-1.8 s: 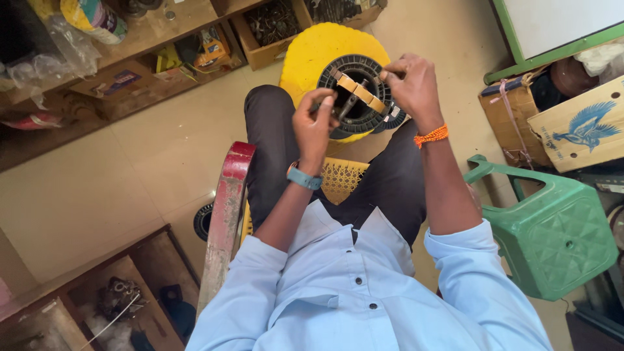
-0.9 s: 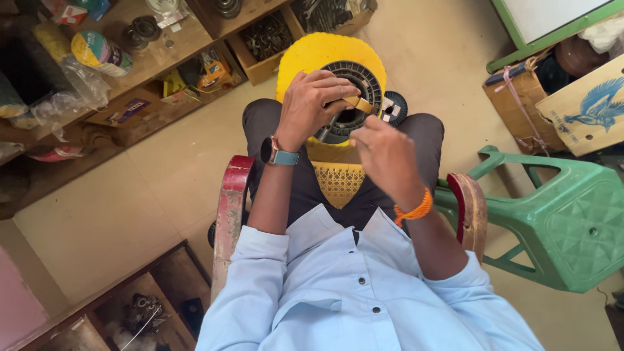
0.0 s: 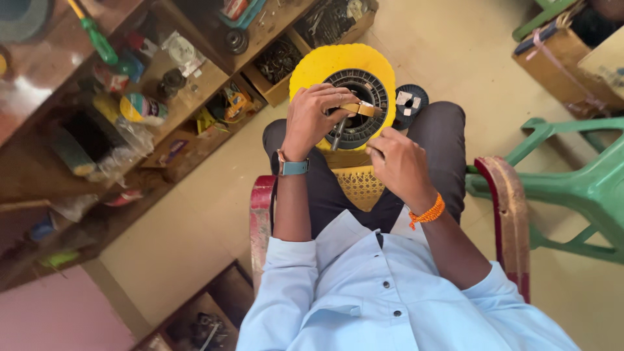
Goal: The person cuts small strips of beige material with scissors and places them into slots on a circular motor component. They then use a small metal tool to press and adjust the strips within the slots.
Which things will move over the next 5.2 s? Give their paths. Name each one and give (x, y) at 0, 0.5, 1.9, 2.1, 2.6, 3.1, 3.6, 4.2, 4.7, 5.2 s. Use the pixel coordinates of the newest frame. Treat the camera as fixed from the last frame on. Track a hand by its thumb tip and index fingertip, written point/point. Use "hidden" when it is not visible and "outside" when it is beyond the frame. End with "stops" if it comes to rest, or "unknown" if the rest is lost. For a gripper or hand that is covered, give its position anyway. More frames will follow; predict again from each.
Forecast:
left hand: (353, 115)/(355, 99) (346, 116)/(349, 98) (329, 121)/(336, 101) (333, 116)/(334, 96) (327, 123)/(342, 97) (325, 121)/(344, 99) (331, 116)/(344, 94) (343, 136)/(340, 131) (344, 118)/(344, 115) (335, 109)/(333, 110)
right hand: (370, 150)/(368, 147) (349, 148)/(347, 145) (350, 149)/(342, 159) (354, 133)/(344, 143) (356, 123)/(348, 131) (342, 136)/(344, 129) (343, 145)/(340, 141) (356, 147)/(356, 145) (365, 71)/(363, 70) (400, 56)/(400, 59)

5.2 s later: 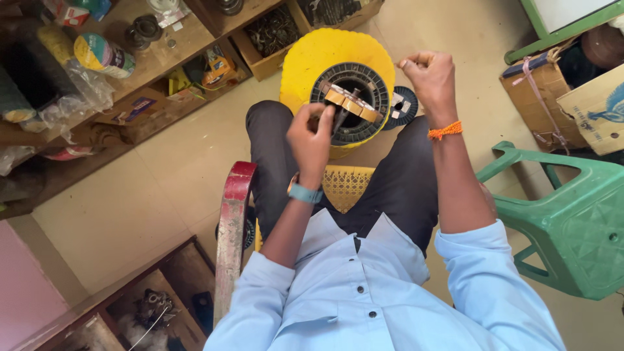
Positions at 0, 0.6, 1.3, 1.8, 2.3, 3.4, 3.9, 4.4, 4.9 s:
left hand: (330, 106)/(327, 107) (345, 114)/(352, 95) (346, 114)/(353, 95) (325, 147)/(339, 134) (340, 118)/(341, 113) (348, 118)/(355, 99) (345, 116)/(356, 100) (332, 137)/(346, 128) (325, 107)/(322, 89)
right hand: (403, 62)/(403, 65) (436, 96)/(432, 95) (341, 164)/(337, 159) (337, 167)/(332, 165) (363, 86)/(362, 84) (383, 124)/(382, 118) (355, 135)/(354, 133) (352, 143)/(346, 135) (351, 142)/(348, 139)

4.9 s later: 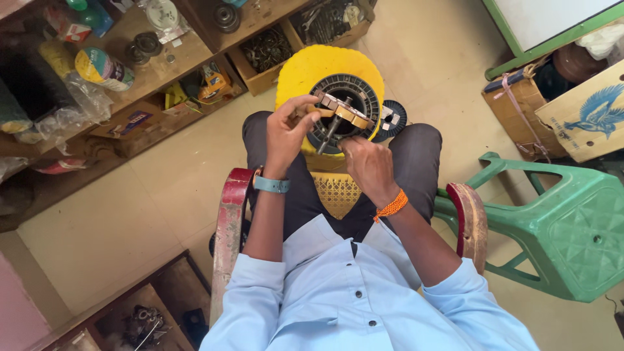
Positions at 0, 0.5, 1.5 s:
left hand: (320, 114)/(317, 97) (315, 98)/(313, 94) (315, 96)/(312, 94)
right hand: (345, 147)/(342, 145) (344, 146)/(342, 145) (341, 113)/(343, 101)

